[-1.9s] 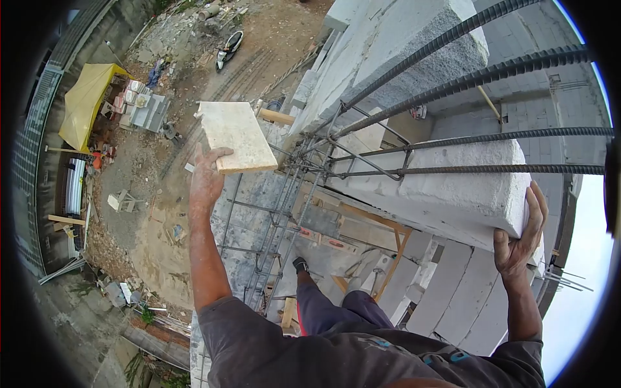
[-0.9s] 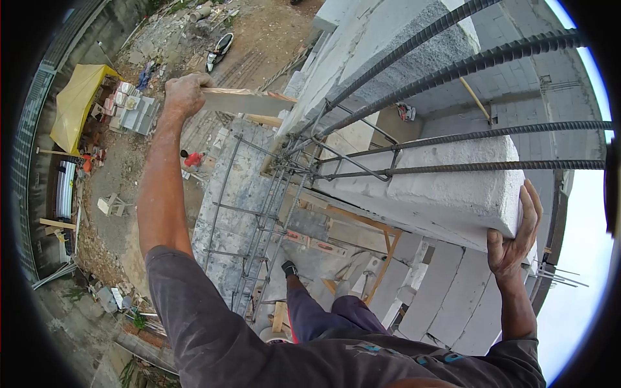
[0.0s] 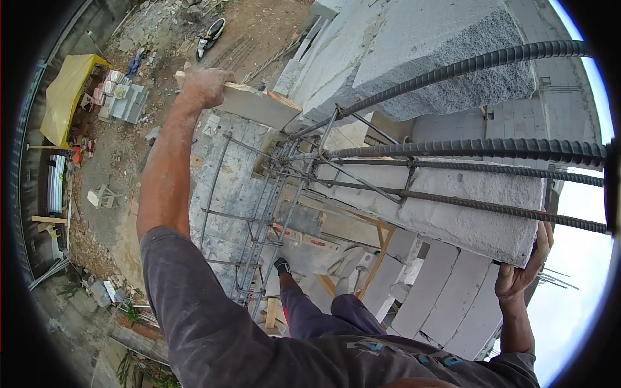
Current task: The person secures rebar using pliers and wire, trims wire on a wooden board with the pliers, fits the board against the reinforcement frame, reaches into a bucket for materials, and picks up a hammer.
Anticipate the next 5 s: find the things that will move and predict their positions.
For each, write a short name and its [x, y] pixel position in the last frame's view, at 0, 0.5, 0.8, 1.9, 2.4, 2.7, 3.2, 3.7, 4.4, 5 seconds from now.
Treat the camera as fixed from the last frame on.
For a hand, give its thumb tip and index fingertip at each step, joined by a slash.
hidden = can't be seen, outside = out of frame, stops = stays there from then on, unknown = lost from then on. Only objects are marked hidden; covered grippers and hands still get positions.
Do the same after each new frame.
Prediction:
wooden board: [244, 100] [243, 104] [242, 104] [243, 104] [242, 105] [240, 105] [240, 105] [242, 106] [240, 106] [232, 100]
left hand: [219, 93]/[230, 82] [235, 110]/[238, 95] [234, 111]/[236, 99] [234, 111]/[237, 95] [235, 113]/[235, 97] [235, 111]/[237, 94] [245, 112]/[252, 96] [218, 97]/[226, 89] [223, 99]/[230, 87] [219, 90]/[222, 87]

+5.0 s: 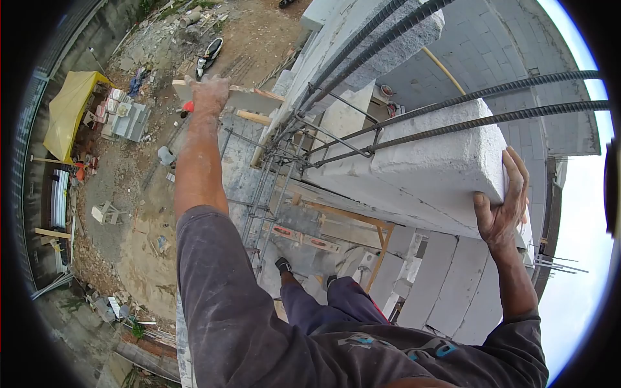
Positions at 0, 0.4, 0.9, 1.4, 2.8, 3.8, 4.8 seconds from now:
wooden board: [233, 97] [181, 163] [244, 303] [307, 323] [338, 307] [360, 272] [336, 327]
left hand: [222, 89]/[225, 87] [174, 172]/[159, 171] [245, 316]/[225, 306] [302, 336]/[285, 326] [334, 328]/[317, 311] [362, 282]/[357, 259] [339, 331]/[342, 326]
right hand: [474, 196]/[505, 153] [472, 193]/[509, 156] [478, 194]/[508, 158] [490, 305]/[510, 289] [342, 351]/[342, 348] [310, 360]/[303, 356] [275, 356]/[270, 353]

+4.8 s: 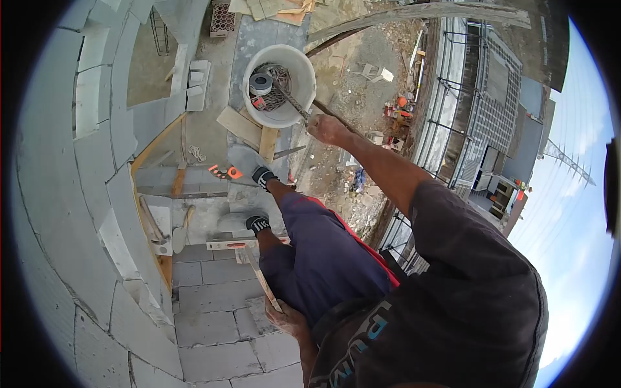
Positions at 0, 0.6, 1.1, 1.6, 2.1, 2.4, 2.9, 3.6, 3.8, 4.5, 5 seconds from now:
wooden board: [263, 281] [265, 266] [262, 267] [260, 266] [256, 268] [256, 270] hidden hidden hidden hidden hidden
left hand: [280, 302]/[267, 298] [275, 284]/[265, 283] [272, 282]/[263, 285] stops
right hand: [309, 129]/[311, 127] [271, 112]/[273, 112] [273, 107]/[271, 105] [274, 110]/[270, 104] [270, 103]/[268, 99] [266, 98]/[267, 98] [272, 102]/[273, 100] [277, 104]/[279, 104] stops

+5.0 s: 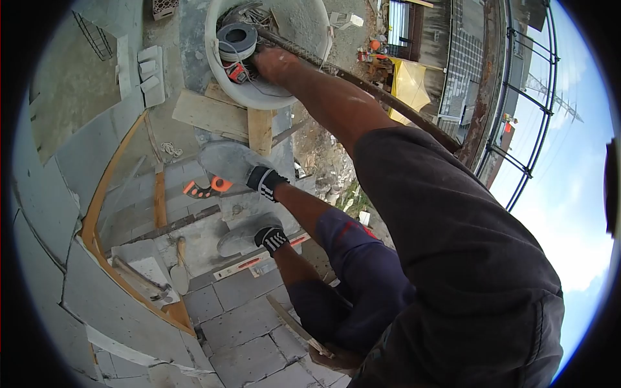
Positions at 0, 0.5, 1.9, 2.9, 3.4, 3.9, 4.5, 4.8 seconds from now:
wooden board: hidden hidden hidden [318, 325] [326, 327] [322, 329] [383, 337] [426, 304]
claw hammer with wooden handle: [142, 277] [142, 277] [142, 277] [142, 277] [151, 283] [187, 284] [237, 362] outside
right hand: [262, 62]/[262, 63] [263, 64]/[263, 65] [264, 56]/[262, 52] [195, 260]/[177, 253] [147, 280]/[140, 278] [196, 288]/[190, 278] [262, 366]/[269, 367] outside

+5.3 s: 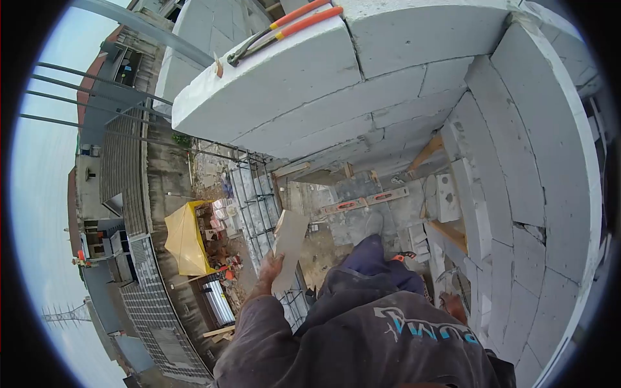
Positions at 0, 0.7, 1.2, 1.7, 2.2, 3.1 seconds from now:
wooden board: [287, 250] [315, 268] [323, 289] [322, 293] [315, 280] [272, 251]
claw hammer with wooden handle: [449, 289] [449, 242] [451, 244] [452, 246] [345, 130] [251, 21]
left hand: [283, 253]/[276, 250] [311, 279]/[306, 276] [321, 302]/[313, 300] [322, 307]/[317, 305] [318, 295]/[311, 293] [269, 263]/[269, 264]
right hand: [442, 293]/[441, 299] [445, 256]/[449, 259] [451, 274]/[455, 274] [450, 259]/[454, 257] [331, 145]/[350, 144] [231, 24]/[253, 28]

